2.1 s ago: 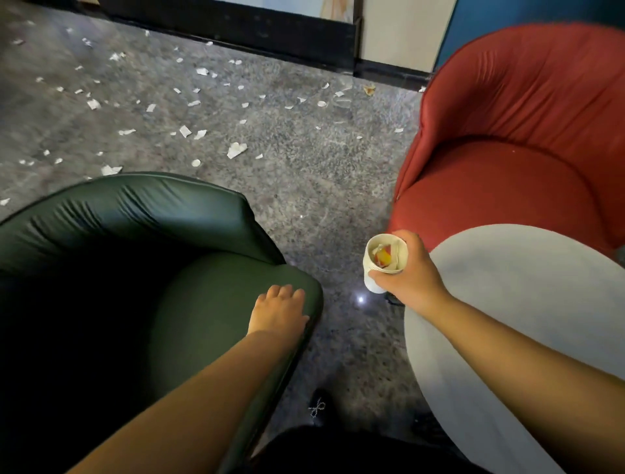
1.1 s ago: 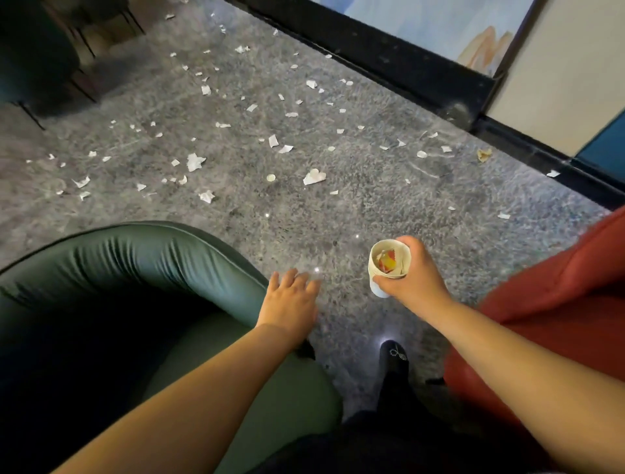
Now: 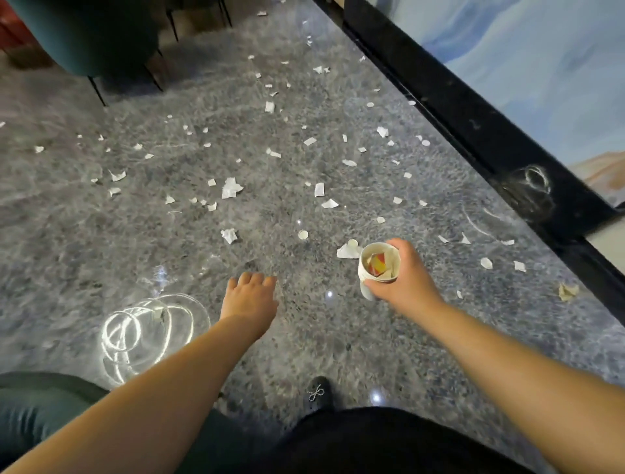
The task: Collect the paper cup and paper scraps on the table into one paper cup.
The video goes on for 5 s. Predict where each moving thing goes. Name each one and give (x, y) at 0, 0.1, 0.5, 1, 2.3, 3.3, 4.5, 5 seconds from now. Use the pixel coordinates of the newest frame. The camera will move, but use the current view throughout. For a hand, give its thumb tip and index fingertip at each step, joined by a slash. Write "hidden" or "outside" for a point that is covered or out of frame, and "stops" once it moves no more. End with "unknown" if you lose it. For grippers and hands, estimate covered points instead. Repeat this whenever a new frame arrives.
stack of paper cups with scraps inside: (378, 267) (366, 240) (331, 149) (300, 69) outside outside outside outside
left hand: (277, 295)/(273, 273) (270, 272)/(267, 253) (264, 194)/(258, 181) (247, 116)/(238, 109) outside outside outside outside
right hand: (364, 284)/(382, 245) (353, 255)/(370, 220) (323, 161)/(331, 135) (295, 80)/(300, 58) outside outside outside outside

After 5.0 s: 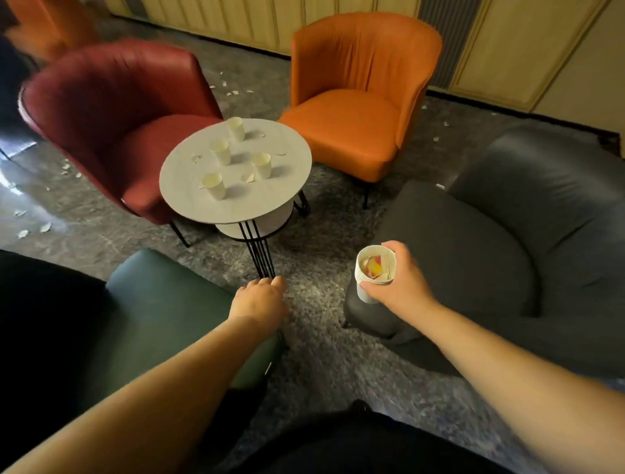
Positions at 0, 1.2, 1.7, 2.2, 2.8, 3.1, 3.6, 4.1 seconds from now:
stack of paper cups with scraps inside: (375, 270) (275, 146) (279, 135) (275, 149) (263, 147) (264, 148) (267, 149) (272, 133)
white paper cup: (214, 186) (214, 186) (214, 186) (219, 184) (208, 132) (220, 144) (224, 127) (248, 156)
white paper cup: (222, 152) (222, 152) (222, 152) (222, 152) (222, 152) (222, 152) (231, 132) hidden
left hand: (282, 295)/(281, 283) (213, 194)/(207, 194) (222, 172)/(209, 159) (222, 188)/(217, 170) (214, 137)/(208, 118) (221, 149)/(219, 132) (232, 127)/(222, 116) (251, 161)/(249, 145)
right hand: (361, 285)/(380, 246) (266, 155)/(275, 135) (275, 144)/(280, 125) (269, 159)/(277, 141) (253, 154)/(267, 141) (255, 155)/(268, 141) (259, 158)/(270, 143) (265, 141)/(277, 125)

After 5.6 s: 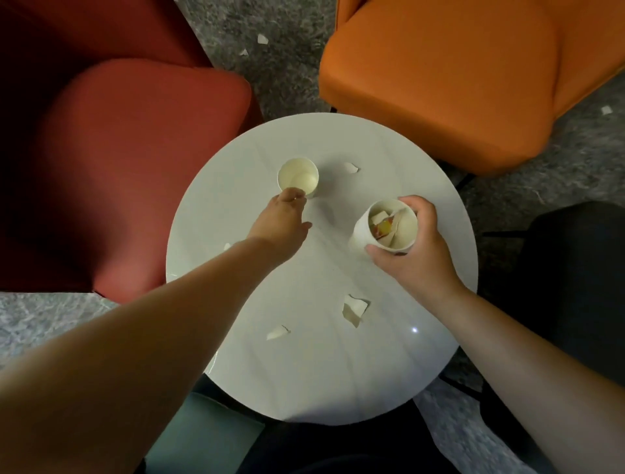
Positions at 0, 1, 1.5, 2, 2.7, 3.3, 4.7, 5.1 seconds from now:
stack of paper cups with scraps inside: (388, 228) (357, 230) (348, 245) (347, 244) (346, 250) (348, 265) (421, 264) (419, 259)
white paper cup: (298, 178) (328, 252) hidden hidden hidden hidden hidden hidden
crumpled white paper scrap: (228, 246) (228, 246) (231, 253) (291, 241) hidden hidden hidden hidden
narrow white paper scrap: (278, 332) (278, 332) (278, 332) (278, 332) (263, 320) (284, 323) hidden hidden
folded white paper scrap: (355, 310) (355, 310) (355, 310) (355, 310) (355, 310) (355, 310) (354, 306) (378, 265)
left hand: (308, 220)/(302, 197) (238, 273)/(234, 249) (231, 262)/(228, 248) (288, 245)/(285, 235) (268, 327)/(263, 310) (280, 333)/(278, 315) (361, 308)/(344, 291) (364, 258)/(368, 258)
right hand: (365, 249)/(397, 203) (341, 258)/(365, 199) (334, 269)/(352, 218) (332, 268)/(349, 223) (332, 275)/(345, 227) (336, 292)/(346, 237) (405, 290)/(422, 236) (403, 286)/(419, 231)

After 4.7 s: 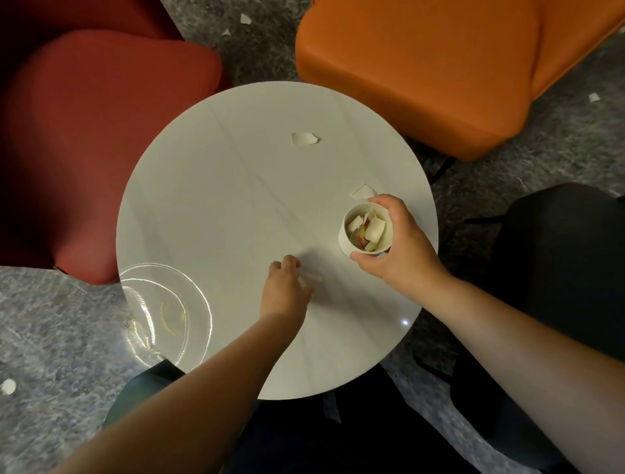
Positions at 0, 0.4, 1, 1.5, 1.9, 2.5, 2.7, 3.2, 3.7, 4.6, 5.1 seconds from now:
stack of paper cups with scraps inside: (366, 230) (364, 225) (361, 221) (392, 210) (411, 198) (380, 186) (366, 180) (362, 169) (365, 174) (369, 195) (385, 210)
folded white paper scrap: (309, 280) (318, 228) (364, 221) hidden hidden hidden hidden hidden hidden hidden hidden
flat white paper scrap: (362, 192) (362, 192) (362, 192) (362, 192) (365, 190) (373, 169) (371, 178) hidden hidden hidden hidden
small curved white paper scrap: (305, 139) (305, 139) (305, 139) (305, 139) (305, 139) (305, 139) (305, 139) (305, 139) (307, 140) (370, 190) hidden
left hand: (314, 280)/(299, 264) (305, 222)/(306, 220) (350, 221)/(353, 216) (343, 196)/(336, 184) (364, 193)/(356, 177) (357, 163)/(375, 152) (337, 173)/(366, 161) (296, 135)/(293, 127) (295, 141)/(297, 136) (367, 187)/(371, 190) (364, 227)/(379, 218)
right hand: (349, 257)/(367, 200) (347, 252)/(365, 196) (339, 245)/(354, 196) (374, 233)/(396, 183) (393, 223)/(416, 172) (355, 209)/(377, 157) (342, 201)/(364, 150) (343, 192)/(365, 142) (346, 196)/(369, 146) (343, 219)/(352, 164) (358, 233)/(368, 184)

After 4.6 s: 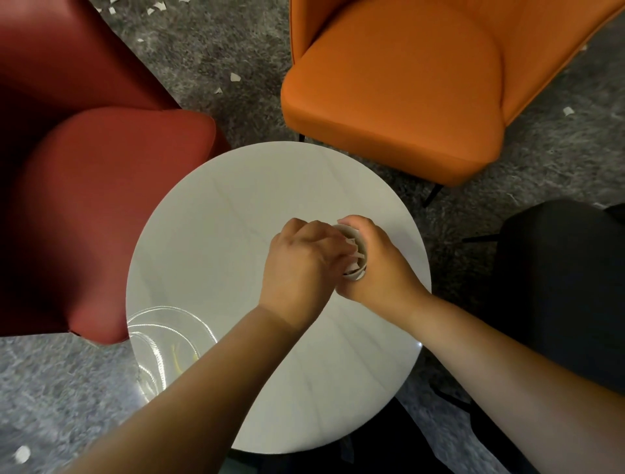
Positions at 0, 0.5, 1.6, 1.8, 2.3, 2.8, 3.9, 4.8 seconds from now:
stack of paper cups with scraps inside: (353, 252) (370, 266) (378, 222) (376, 173) (394, 82) (407, 12) outside outside
left hand: (349, 249)/(354, 249) (353, 281)/(365, 272) (277, 278)/(261, 251) (293, 245)/(274, 225) (328, 179)/(299, 174) (339, 100)/(310, 95) outside outside
right hand: (332, 276)/(335, 226) (347, 290)/(351, 244) (361, 248)/(378, 183) (364, 199)/(372, 139) (395, 109)/(378, 51) (402, 42)/outside outside outside

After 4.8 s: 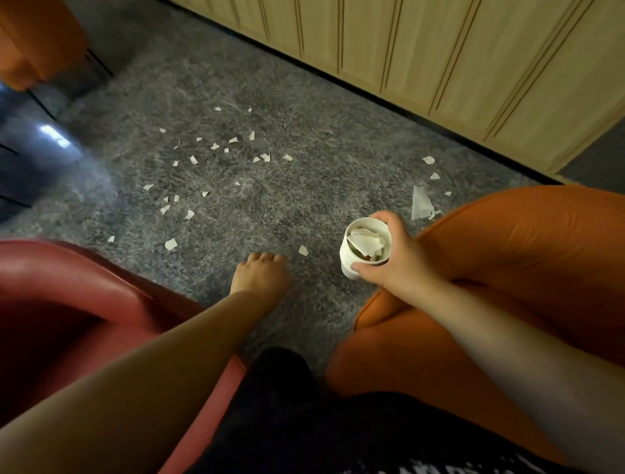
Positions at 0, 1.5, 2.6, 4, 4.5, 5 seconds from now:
stack of paper cups with scraps inside: (366, 245) (209, 100) (69, 56) outside outside outside
left hand: (285, 268)/(281, 258) (182, 144)/(182, 137) (67, 112)/(61, 117) outside outside outside
right hand: (350, 268)/(366, 221) (200, 115)/(211, 83) (71, 69)/(61, 46) outside outside outside

